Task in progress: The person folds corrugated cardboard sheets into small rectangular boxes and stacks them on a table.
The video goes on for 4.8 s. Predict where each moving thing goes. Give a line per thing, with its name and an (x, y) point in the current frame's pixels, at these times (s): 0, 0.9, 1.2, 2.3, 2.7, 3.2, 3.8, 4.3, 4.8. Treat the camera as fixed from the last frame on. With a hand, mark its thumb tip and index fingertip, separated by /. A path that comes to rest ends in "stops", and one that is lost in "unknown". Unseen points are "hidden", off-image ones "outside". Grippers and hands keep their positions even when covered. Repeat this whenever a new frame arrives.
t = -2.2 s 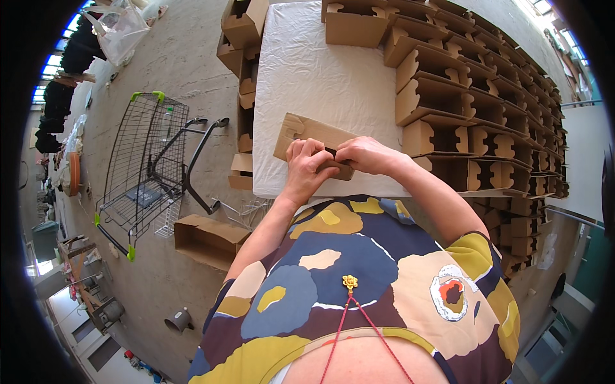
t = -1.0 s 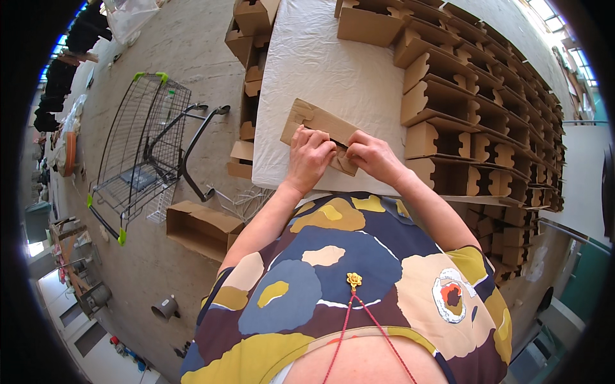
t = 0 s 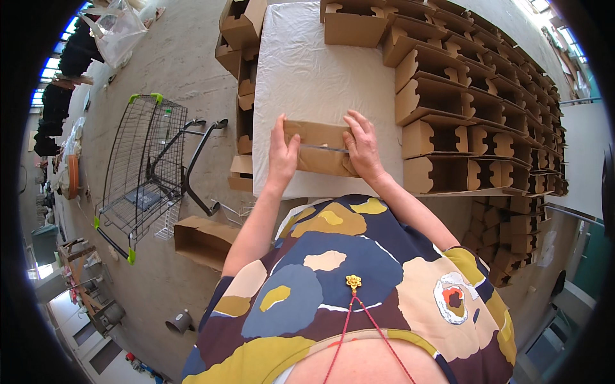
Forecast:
brown cardboard box: (322, 148) (328, 140) (324, 138) (330, 153) (331, 159) (328, 154) (327, 156) (330, 158) (341, 161)
left hand: (298, 135)/(284, 114) (260, 136)/(278, 124) (268, 137)/(279, 129) (286, 145)/(288, 130) (286, 151)/(291, 137) (305, 149)/(291, 131) (305, 150)/(292, 134) (311, 153)/(295, 137) (327, 170)/(309, 155)
right hand: (345, 136)/(345, 119) (374, 118)/(360, 122) (374, 127)/(365, 131) (355, 142)/(360, 125) (374, 140)/(363, 130) (361, 141)/(365, 128) (344, 155)/(361, 126) (355, 158)/(365, 142) (362, 128)/(361, 124)

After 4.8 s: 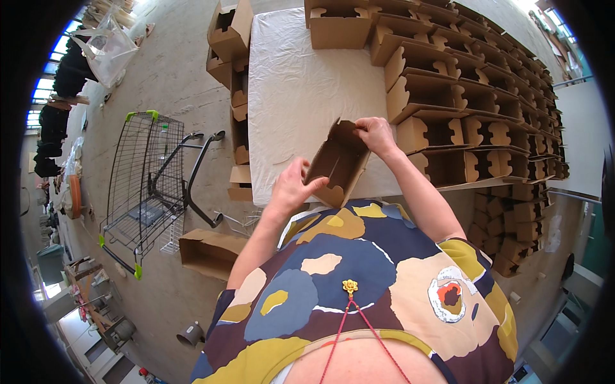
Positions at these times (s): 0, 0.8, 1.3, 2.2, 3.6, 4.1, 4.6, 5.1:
brown cardboard box: (337, 163) (324, 169) (322, 173) (320, 172) (332, 169) (329, 171) (331, 175) (330, 178)
left hand: (324, 174)/(305, 159) (324, 131)/(327, 133) (325, 139)/(328, 134) (323, 144)/(325, 135) (324, 174)/(313, 148) (325, 176)/(323, 156) (321, 175)/(321, 155) (329, 186)/(320, 157)
right hand: (355, 130)/(355, 125) (348, 135)/(346, 135) (341, 146)/(343, 135) (339, 141)/(339, 137) (332, 185)/(331, 179) (351, 139)/(352, 123) (332, 147)/(336, 134) (331, 152)/(332, 140)

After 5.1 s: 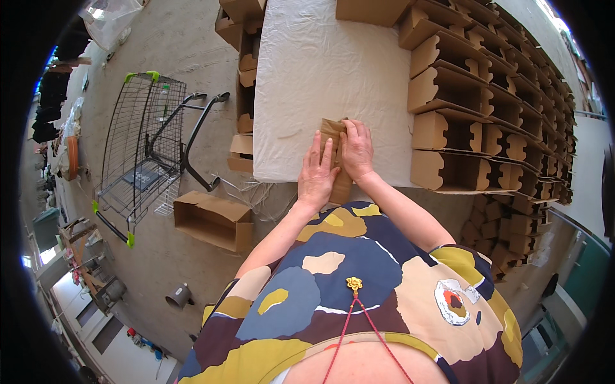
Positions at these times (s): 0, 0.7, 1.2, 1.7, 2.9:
brown cardboard box: (337, 161) (337, 155) (356, 109) (379, 25) (376, 27)
left hand: (335, 170)/(331, 140) (328, 175)/(309, 133) (334, 110)/(308, 67) (310, 133)/(297, 111) (324, 155)/(329, 144)
right hand: (343, 134)/(345, 121) (339, 149)/(371, 121) (382, 119)/(377, 118) (393, 35)/(393, 42) (381, 237)/(384, 228)

